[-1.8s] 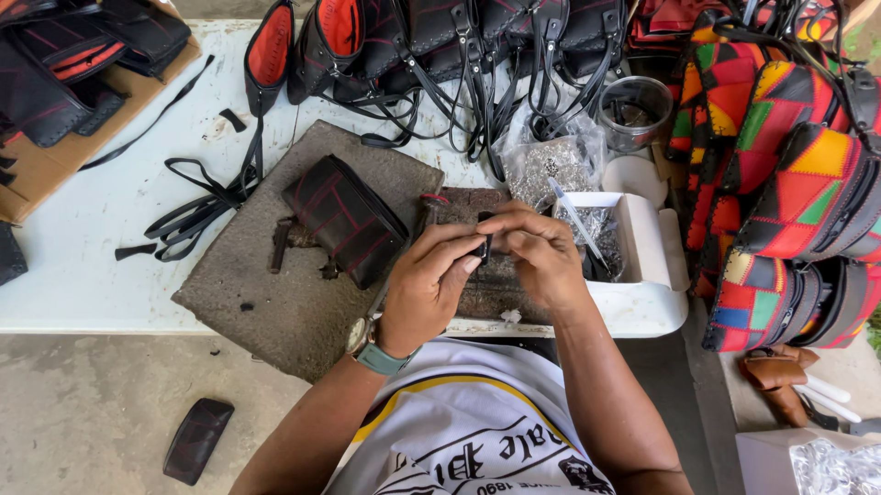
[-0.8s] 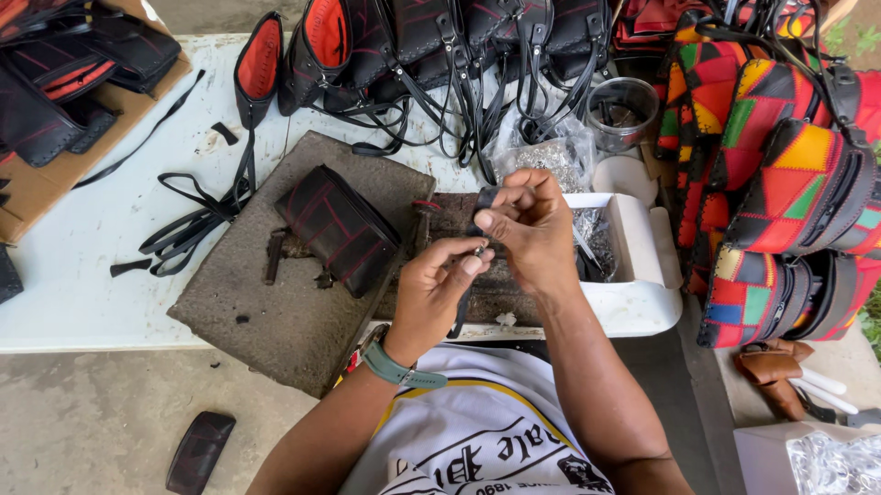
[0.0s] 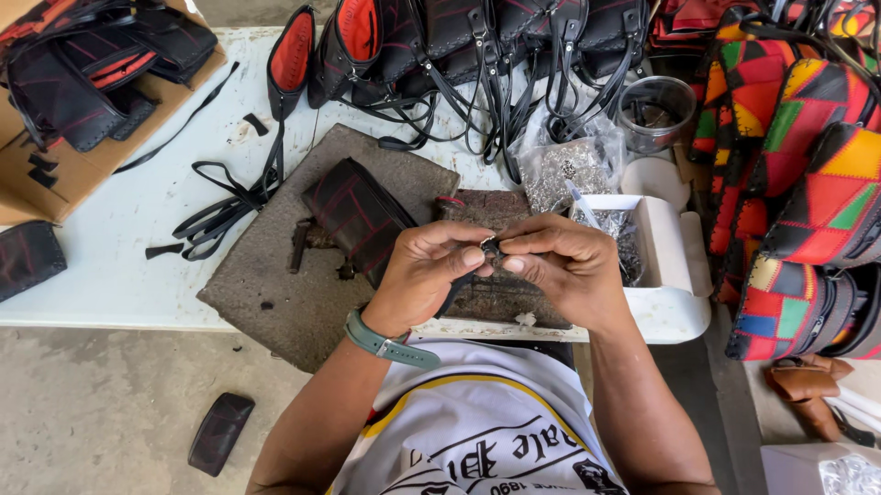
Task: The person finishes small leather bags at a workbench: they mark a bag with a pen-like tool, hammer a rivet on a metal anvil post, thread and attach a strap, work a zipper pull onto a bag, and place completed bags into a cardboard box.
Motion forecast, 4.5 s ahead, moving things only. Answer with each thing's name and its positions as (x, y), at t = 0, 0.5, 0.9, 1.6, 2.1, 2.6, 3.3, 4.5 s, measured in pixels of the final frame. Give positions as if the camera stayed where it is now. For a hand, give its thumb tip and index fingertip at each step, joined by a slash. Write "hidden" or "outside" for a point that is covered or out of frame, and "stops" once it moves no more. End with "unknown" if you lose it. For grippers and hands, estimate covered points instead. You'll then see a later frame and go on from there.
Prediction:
black leather pouch with red stitching: (358, 217) (358, 217) (358, 217) (358, 217) (358, 217) (358, 217) (358, 217) (427, 213)
black leather wrist strap: (454, 292) (494, 278) (462, 312) (433, 332) (485, 276) (485, 280) (491, 304) (479, 316)
left hand: (475, 254)/(484, 236) (483, 286)/(487, 266) (481, 299)/(483, 278) (489, 284)/(494, 256) (483, 292)/(485, 264) (485, 300)/(492, 268) (510, 311)/(506, 282) (443, 256)/(452, 252)
right hand: (509, 265)/(506, 248) (501, 276)/(512, 272) (493, 292)/(508, 289) (503, 278)/(515, 274) (502, 286)/(516, 277) (509, 296)/(523, 275) (516, 306)/(514, 295) (475, 258)/(495, 255)

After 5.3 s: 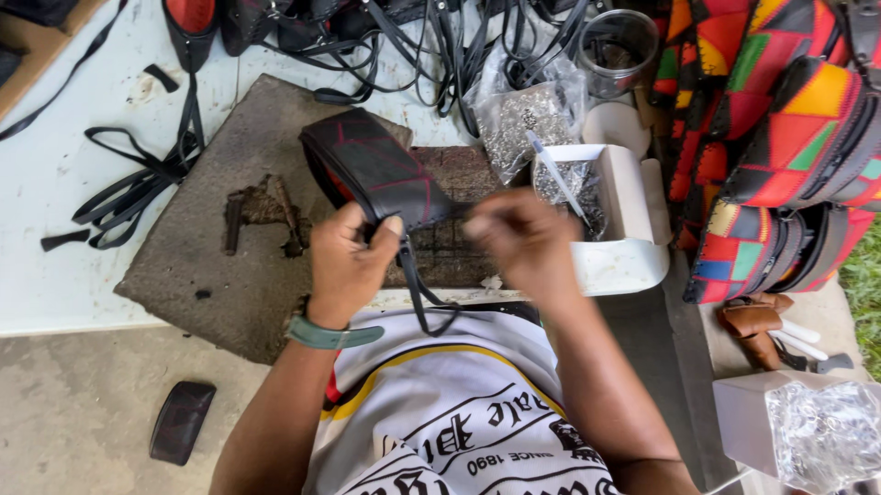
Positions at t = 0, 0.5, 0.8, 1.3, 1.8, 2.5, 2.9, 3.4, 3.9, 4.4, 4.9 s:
black leather pouch with red stitching: (374, 172) (374, 169) (372, 165) (368, 158) (414, 147) (430, 121) (401, 121) (407, 133) (394, 134) (420, 165) (441, 186)
black leather wrist strap: (421, 289) (408, 278) (403, 283) (390, 279) (397, 272) (445, 252) (482, 256) (492, 269) (483, 278) (483, 326) (418, 311)
left hand: (396, 219)/(397, 215) (368, 200)/(379, 182) (373, 186)/(380, 170) (367, 183)/(372, 170) (390, 157)/(403, 145) (439, 178)/(443, 166) (458, 191)/(459, 179) (478, 210)/(468, 201) (491, 240)/(493, 213) (470, 223)/(465, 216) (439, 201)/(439, 204)
right hand: (474, 225)/(480, 215) (576, 194)/(568, 194) (573, 200)/(568, 194) (577, 194)/(572, 190) (577, 191)/(574, 193) (498, 202)/(510, 170) (477, 191)/(511, 145) (490, 209)/(521, 172) (507, 224)/(508, 185) (489, 222)/(485, 191) (451, 243)/(449, 199)

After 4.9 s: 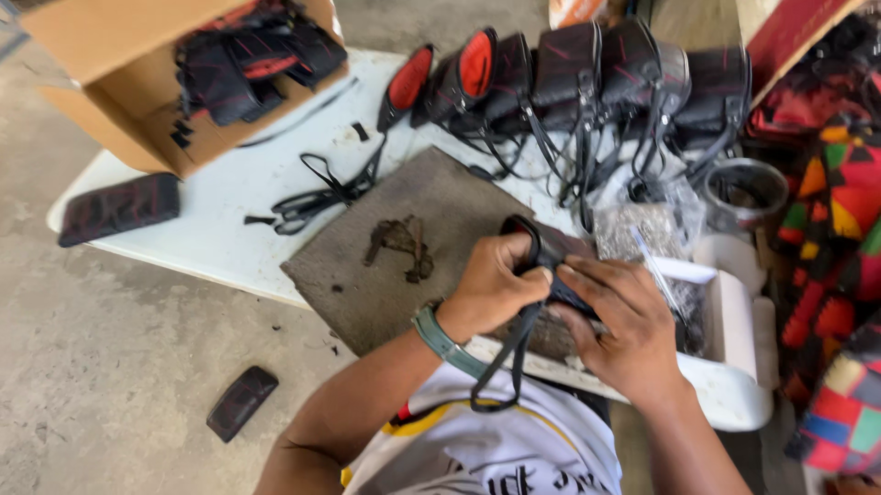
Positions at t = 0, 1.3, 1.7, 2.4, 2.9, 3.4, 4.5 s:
black leather pouch with red stitching: (553, 264) (579, 242) (584, 245) (586, 253) (581, 252) (574, 244) (586, 251)
black leather wrist strap: (505, 360) (697, 285) (657, 316) (609, 198) (591, 193) (587, 178) (579, 199)
left hand: (548, 275)/(547, 278) (577, 255)/(583, 251) (585, 258)/(585, 261) (589, 256)/(575, 264) (572, 266)/(567, 266) (559, 259)/(548, 260) (563, 259)/(551, 261)
right hand: (552, 310)/(563, 272) (604, 252)/(620, 241) (610, 253)/(614, 232) (607, 251)/(612, 210) (595, 255)/(601, 214) (575, 245)/(581, 205) (581, 263)/(590, 192)

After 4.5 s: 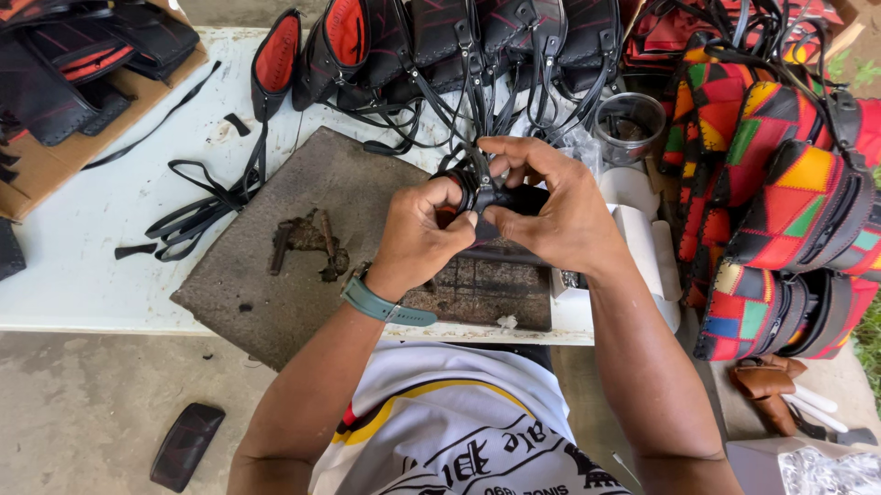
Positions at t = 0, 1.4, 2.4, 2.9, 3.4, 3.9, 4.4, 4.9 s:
black leather pouch with red stitching: (493, 206) (464, 200) (448, 222) (453, 224) (485, 218) (503, 210) (465, 248) (451, 302)
black leather wrist strap: (475, 154) (436, 145) (428, 165) (430, 170) (452, 175) (444, 190) (429, 207) (448, 249)
left hand: (474, 218)/(462, 223) (430, 188)/(421, 198) (432, 198)/(420, 215) (431, 201)/(425, 214) (465, 217)/(460, 217) (496, 240)/(484, 229) (517, 288)/(512, 273) (430, 302)/(413, 301)
right hand: (489, 219)/(482, 145) (591, 238)/(590, 239) (589, 250)/(584, 246) (591, 226)/(598, 216) (536, 237)/(549, 230) (507, 233)/(544, 220) (526, 266)/(550, 211) (490, 364)/(461, 305)

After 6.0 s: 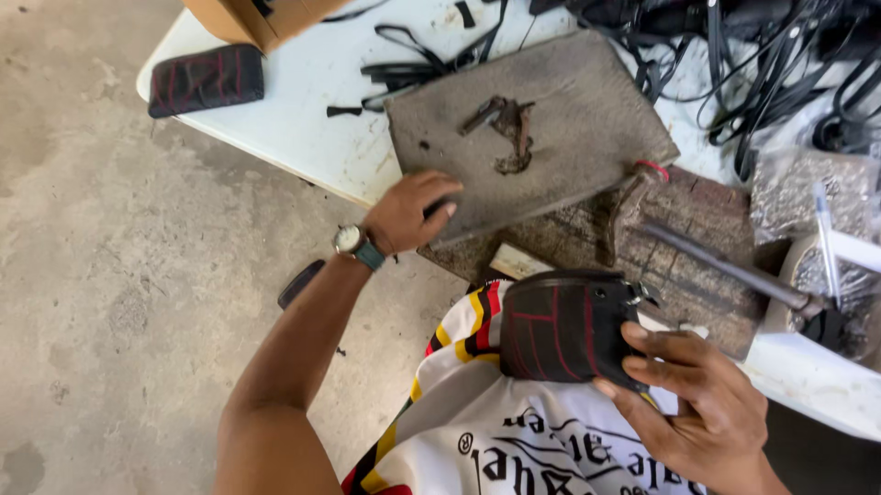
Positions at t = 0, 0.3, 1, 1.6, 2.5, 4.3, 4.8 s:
black leather pouch with red stitching: (567, 327) (505, 323) (576, 310) (472, 334) (462, 296) (482, 310) (484, 309)
black leather wrist strap: (647, 294) (596, 289) (682, 296) (591, 295) (568, 287) (572, 285) (573, 274)
metal rivet punch: (480, 115) (480, 115) (480, 115) (480, 115) (447, 192) (476, 284) (475, 285)
metal hammer: (702, 256) (702, 256) (702, 256) (702, 256) (702, 256) hidden (725, 191)
left hand: (449, 208)/(456, 186) (431, 179)/(431, 161) (436, 263)/(429, 287) (424, 236)/(406, 241) (456, 204)/(458, 189) (476, 291)/(472, 273) (476, 292)/(476, 274)
right hand: (604, 379)/(638, 363) (534, 372)/(549, 348) (622, 370)/(671, 361) (502, 375)/(514, 354) (497, 336)/(488, 319) unknown

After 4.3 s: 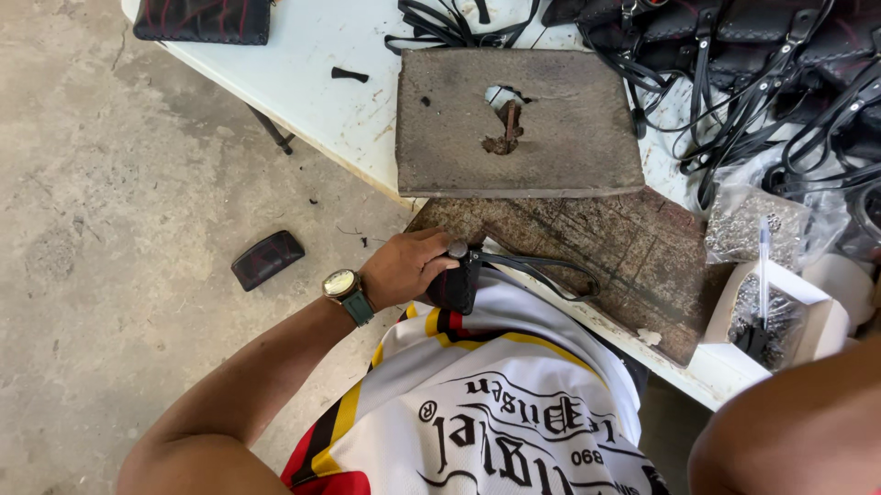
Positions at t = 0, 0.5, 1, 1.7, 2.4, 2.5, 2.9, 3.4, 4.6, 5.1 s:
black leather pouch with red stitching: (454, 285) (455, 285) (454, 280) (461, 281) (448, 271) (447, 267) (462, 275) (458, 271) (454, 280) (452, 285)
black leather wrist strap: (542, 271) (544, 262) (530, 255) (397, 207) (374, 201) (351, 209) (369, 256) hidden hidden hidden
metal rivet punch: (457, 252) (453, 255) (452, 250) (458, 243) (403, 245) (399, 233) (458, 232) (444, 242) (457, 249) (454, 249)
metal hammer: hidden (689, 203) (710, 225) (710, 225) (710, 225) (710, 225) (710, 225) (710, 225) hidden (654, 237)
left hand: (451, 265)/(449, 248) (451, 267)/(452, 250) (453, 264)/(453, 244) (464, 260)/(464, 247) (400, 265)/(400, 261) (401, 256)/(403, 252) (469, 251)/(465, 238) (453, 258)/(458, 245) (457, 264)/(459, 247) (455, 268)/(454, 252)

